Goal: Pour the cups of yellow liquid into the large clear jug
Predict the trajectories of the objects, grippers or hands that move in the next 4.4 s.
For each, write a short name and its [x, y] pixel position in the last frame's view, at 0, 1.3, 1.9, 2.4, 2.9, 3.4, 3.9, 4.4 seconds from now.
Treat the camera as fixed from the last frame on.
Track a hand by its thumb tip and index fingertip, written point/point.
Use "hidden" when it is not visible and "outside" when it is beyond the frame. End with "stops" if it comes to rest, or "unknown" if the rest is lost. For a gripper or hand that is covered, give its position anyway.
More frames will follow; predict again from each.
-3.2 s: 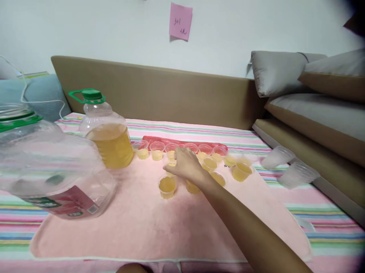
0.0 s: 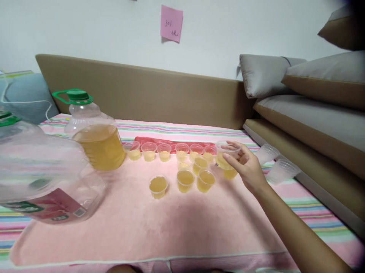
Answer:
small clear plastic cup: [226, 153] [193, 156] [193, 156] [191, 156] [189, 155] [186, 153] [185, 152] [188, 147]
right hand: [222, 154]/[226, 143] [196, 161]/[194, 154] [196, 164]/[192, 153] [193, 165]/[185, 152] [191, 164]/[182, 151] [192, 162]/[181, 147] [192, 159]/[178, 145] [200, 147]/[204, 134]

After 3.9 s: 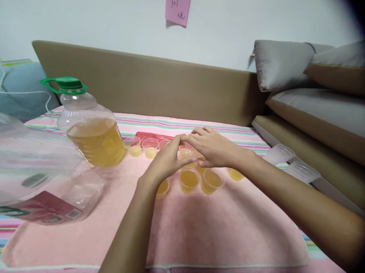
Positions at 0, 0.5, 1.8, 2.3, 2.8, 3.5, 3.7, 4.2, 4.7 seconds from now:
small clear plastic cup: [189, 150] [193, 145] stops
left hand: [196, 158]/[191, 139] [191, 156]/[180, 135] [193, 156]/[186, 139] stops
right hand: [196, 158]/[181, 143] [207, 146]/[212, 131] [201, 143]/[209, 133] [199, 143]/[202, 132] [199, 143]/[222, 119] [198, 145]/[202, 138] [199, 145]/[204, 138] [198, 146]/[203, 136] [198, 147]/[205, 131]

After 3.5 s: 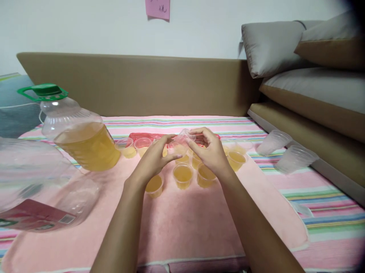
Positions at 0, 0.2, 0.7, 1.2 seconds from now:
right hand: [186, 139]/[190, 133] [187, 139]/[192, 133] [186, 140]/[191, 130] [186, 141]/[192, 125]

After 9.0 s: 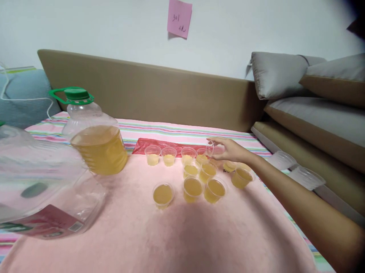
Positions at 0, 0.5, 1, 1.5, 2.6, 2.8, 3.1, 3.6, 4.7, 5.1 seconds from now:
small clear plastic cup: [214, 149] [210, 151] [209, 147] [207, 144] [207, 144] [208, 144] [209, 143] stops
small plastic cup of yellow liquid: [214, 190] [214, 190] [214, 190] [214, 190] [214, 190] [214, 190] [214, 190] [214, 190] [217, 206] [216, 211]
right hand: [212, 157]/[204, 141] [212, 156]/[197, 145] [211, 153]/[198, 142] [212, 153]/[201, 142] [217, 137]/[224, 128] [217, 138]/[221, 127] [215, 140]/[221, 129] [225, 184]/[232, 176] [222, 217]/[225, 195] [222, 225]/[222, 198]

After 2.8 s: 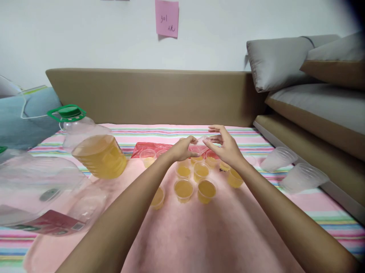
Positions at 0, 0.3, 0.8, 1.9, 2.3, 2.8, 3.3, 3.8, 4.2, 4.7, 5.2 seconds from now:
small plastic cup of yellow liquid: [206, 192] [206, 192] [206, 192] [205, 207] [204, 213] stops
small plastic cup of yellow liquid: [201, 173] [201, 173] [201, 173] [201, 173] [201, 173] [201, 173] [201, 173] [201, 172] [204, 177] [206, 185] [205, 186]
right hand: [203, 141]/[209, 129] [203, 142]/[209, 131] [212, 186]/[222, 177] [208, 219]/[211, 198] [206, 226]/[208, 201] [208, 231]/[207, 201] [211, 191]/[219, 185] [200, 176]/[211, 169] [201, 179]/[214, 170] [206, 190]/[216, 176] [209, 195]/[212, 175]

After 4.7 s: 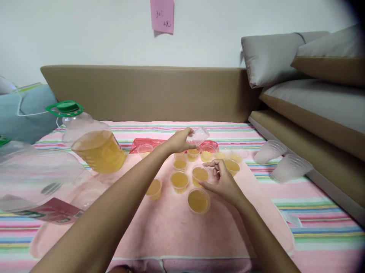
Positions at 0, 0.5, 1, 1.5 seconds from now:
small clear plastic cup: [199, 136] [199, 136] [195, 127] [186, 123]
left hand: [196, 147]/[194, 134] [197, 147]/[195, 135] [195, 138]/[190, 126] [187, 134]/[182, 123]
right hand: [200, 180]/[210, 168] [202, 185]/[206, 167] [200, 157]/[207, 151] [194, 157]/[198, 146]

